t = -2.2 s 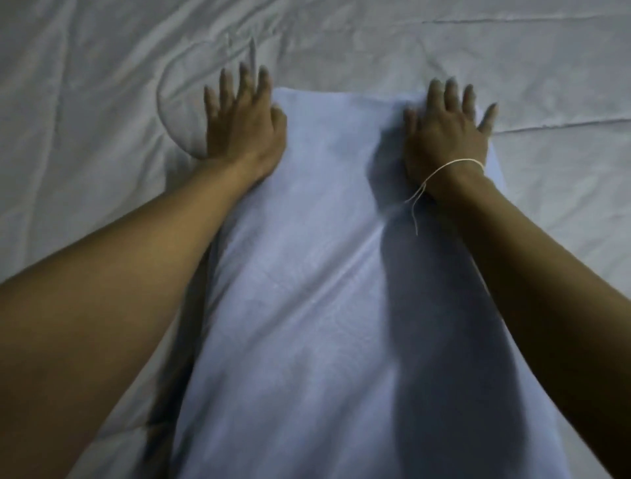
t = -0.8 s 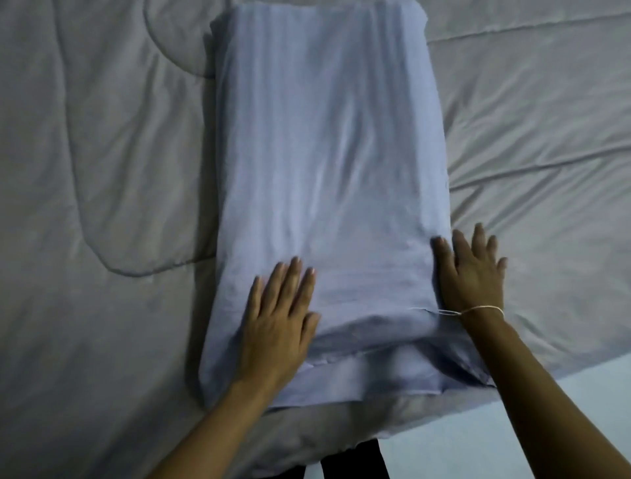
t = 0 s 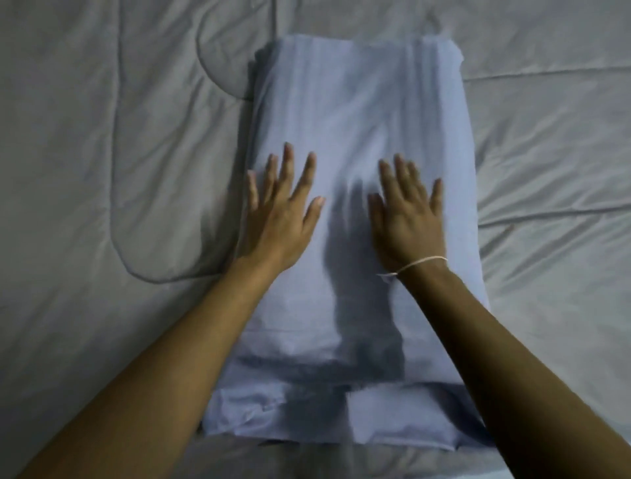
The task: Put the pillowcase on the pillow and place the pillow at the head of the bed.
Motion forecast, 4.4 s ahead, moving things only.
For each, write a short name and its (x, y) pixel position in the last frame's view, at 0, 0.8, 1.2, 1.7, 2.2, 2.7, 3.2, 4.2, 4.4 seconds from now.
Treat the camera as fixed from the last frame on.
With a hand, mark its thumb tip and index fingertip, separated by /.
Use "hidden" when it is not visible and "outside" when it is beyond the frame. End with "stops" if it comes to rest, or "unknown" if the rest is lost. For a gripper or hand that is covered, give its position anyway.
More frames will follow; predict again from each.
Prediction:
pillow in lavender pillowcase: (357, 222) (354, 226) (354, 234) (204, 260) outside outside outside outside outside
left hand: (321, 201)/(308, 162) (295, 184)/(261, 189) (300, 179)/(266, 186) (46, 203)/(4, 234) outside outside outside outside outside
right hand: (374, 197)/(386, 168) (399, 214)/(443, 175) (429, 212)/(447, 183) (271, 266)/(283, 224) outside outside outside/(9, 450) outside outside

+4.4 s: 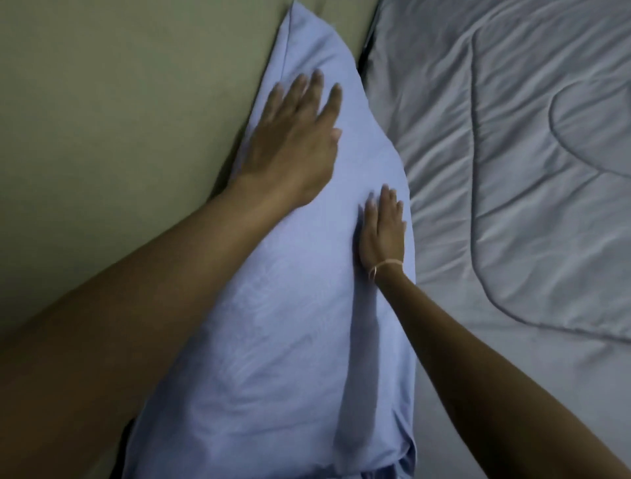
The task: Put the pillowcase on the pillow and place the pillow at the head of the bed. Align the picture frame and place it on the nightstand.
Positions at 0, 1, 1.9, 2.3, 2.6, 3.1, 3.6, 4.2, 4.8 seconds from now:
left hand: (336, 126)/(333, 78) (445, 413)/(417, 374) unknown
right hand: (373, 200)/(386, 186) (520, 385)/(501, 325) unknown

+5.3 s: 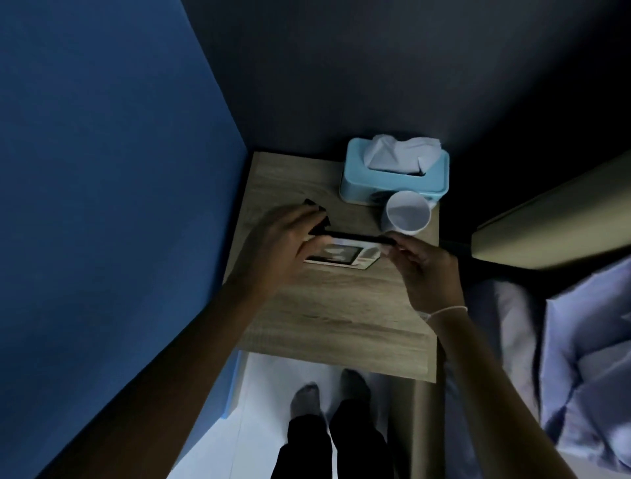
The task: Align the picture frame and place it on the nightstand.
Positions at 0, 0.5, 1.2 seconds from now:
black-backed picture frame: (338, 249) (335, 231) (333, 229)
left hand: (328, 234)/(319, 212) (319, 228)/(300, 181) (299, 281)/(278, 240)
right hand: (383, 249)/(381, 236) (389, 204)/(385, 196) (352, 292)/(370, 255)

